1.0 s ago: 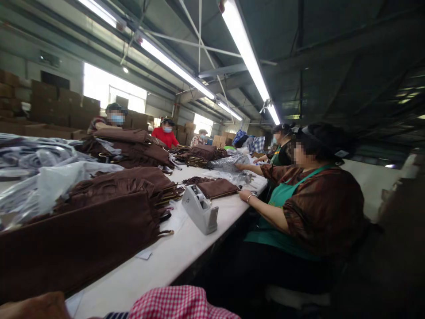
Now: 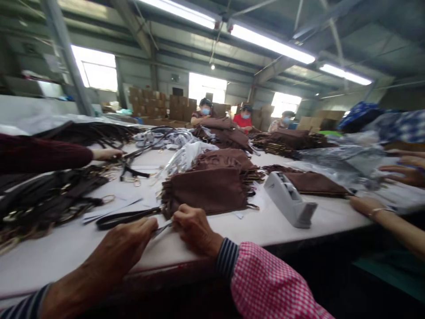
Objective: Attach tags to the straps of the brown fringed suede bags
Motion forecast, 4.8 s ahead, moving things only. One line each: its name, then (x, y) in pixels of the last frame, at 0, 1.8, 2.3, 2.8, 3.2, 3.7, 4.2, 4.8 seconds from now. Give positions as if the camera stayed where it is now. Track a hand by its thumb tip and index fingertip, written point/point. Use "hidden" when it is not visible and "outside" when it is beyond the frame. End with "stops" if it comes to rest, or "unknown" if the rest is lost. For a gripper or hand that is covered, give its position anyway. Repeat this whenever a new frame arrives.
right hand: (174, 223)/(176, 226) (312, 195)/(311, 201) (317, 205)/(321, 209) (300, 225)/(309, 232) (172, 228)/(181, 232) (167, 226)/(172, 230) (169, 233)/(171, 234) (169, 224)/(168, 229)

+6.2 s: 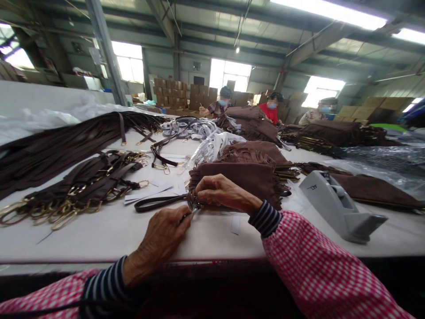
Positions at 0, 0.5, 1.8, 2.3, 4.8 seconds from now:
brown fringed suede bag: (239, 181) (239, 181) (239, 181) (232, 189) (233, 159)
plastic-wrapped wrist strap: (191, 213) (191, 212) (194, 228) (217, 206) (217, 206)
left hand: (191, 214)/(190, 221) (195, 212)/(190, 223) (197, 215)/(185, 230) (179, 188)/(188, 183) unknown
right hand: (200, 198)/(197, 199) (199, 206)/(197, 210) (203, 221)/(202, 212) (271, 190)/(275, 185) (282, 188)/(281, 184)

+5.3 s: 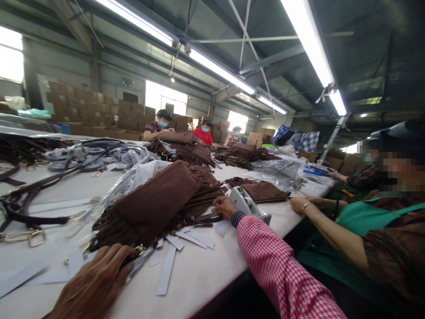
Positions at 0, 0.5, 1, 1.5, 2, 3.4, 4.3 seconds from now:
clear plastic sleeve: hidden hidden (188, 208) (126, 272) outside outside outside
right hand: (213, 209)/(213, 207) (217, 198)/(217, 201) (195, 197)/(197, 201) (145, 255)/(156, 224) (45, 274)/(72, 276) (38, 301)/(83, 292) (53, 304)/(70, 299)

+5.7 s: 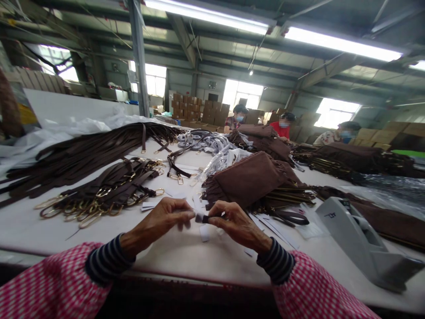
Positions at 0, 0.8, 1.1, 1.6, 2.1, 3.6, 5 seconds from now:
dark wrist strap loop: (204, 219) (206, 224) (215, 223) (216, 229) (224, 217) (206, 227) (221, 219)
clear plastic sleeve: (189, 218) (196, 224) (206, 227) (210, 231) (217, 220) (196, 229) (217, 220)
left hand: (196, 215)/(195, 221) (206, 227)/(203, 230) (216, 224)/(209, 234) (223, 215)/(218, 223) (230, 206)/(225, 213) (236, 215)/(224, 222) (221, 212)/(218, 221)
right hand: (210, 220)/(210, 222) (213, 225)/(212, 228) (217, 228)/(212, 217) (241, 216)/(237, 214) (238, 215)/(232, 210) (234, 215)/(234, 217) (223, 221)/(223, 221)

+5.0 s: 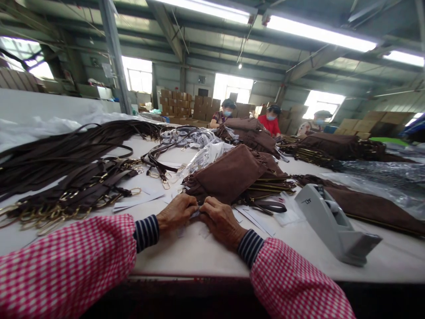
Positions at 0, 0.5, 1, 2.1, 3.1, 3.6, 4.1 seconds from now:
dark wrist strap loop: (196, 214) (198, 217) (189, 216) (178, 221) hidden hidden (188, 222)
clear plastic sleeve: (194, 215) (195, 220) (186, 218) (177, 223) hidden hidden (191, 221)
right hand: (200, 216)/(200, 216) (205, 214)/(201, 206) (204, 211)/(205, 215) (209, 211)/(204, 208) (371, 228)/(369, 234) (388, 236)/(389, 239) (369, 258)/(386, 276)

